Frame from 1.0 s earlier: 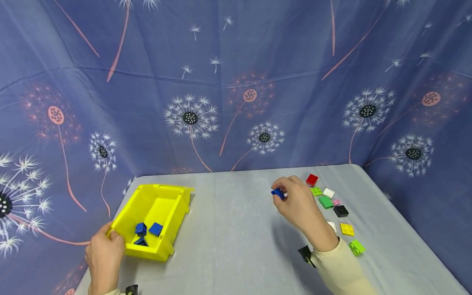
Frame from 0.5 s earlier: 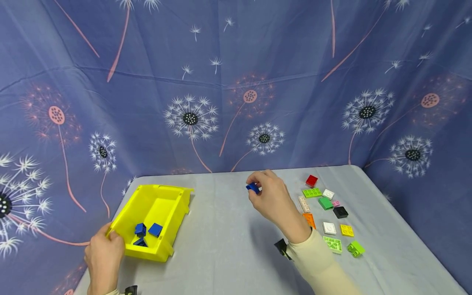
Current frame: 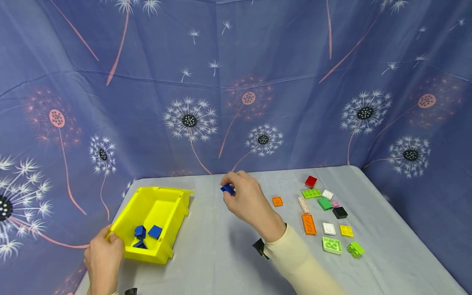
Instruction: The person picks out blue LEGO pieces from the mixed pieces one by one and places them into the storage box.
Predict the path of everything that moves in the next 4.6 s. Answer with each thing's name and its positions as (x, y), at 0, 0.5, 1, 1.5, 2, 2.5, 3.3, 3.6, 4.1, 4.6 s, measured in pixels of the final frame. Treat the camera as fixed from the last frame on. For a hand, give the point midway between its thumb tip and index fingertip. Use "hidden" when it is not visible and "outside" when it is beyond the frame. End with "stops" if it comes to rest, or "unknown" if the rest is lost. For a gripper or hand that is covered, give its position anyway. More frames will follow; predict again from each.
small blue LEGO brick: (228, 189) (209, 188) (190, 189) (175, 192) (167, 197) (160, 204) hidden hidden hidden hidden
right hand: (227, 192) (208, 190) (189, 190) (175, 195) (167, 199) (159, 207) (153, 215) (153, 214) (155, 211) (166, 208)

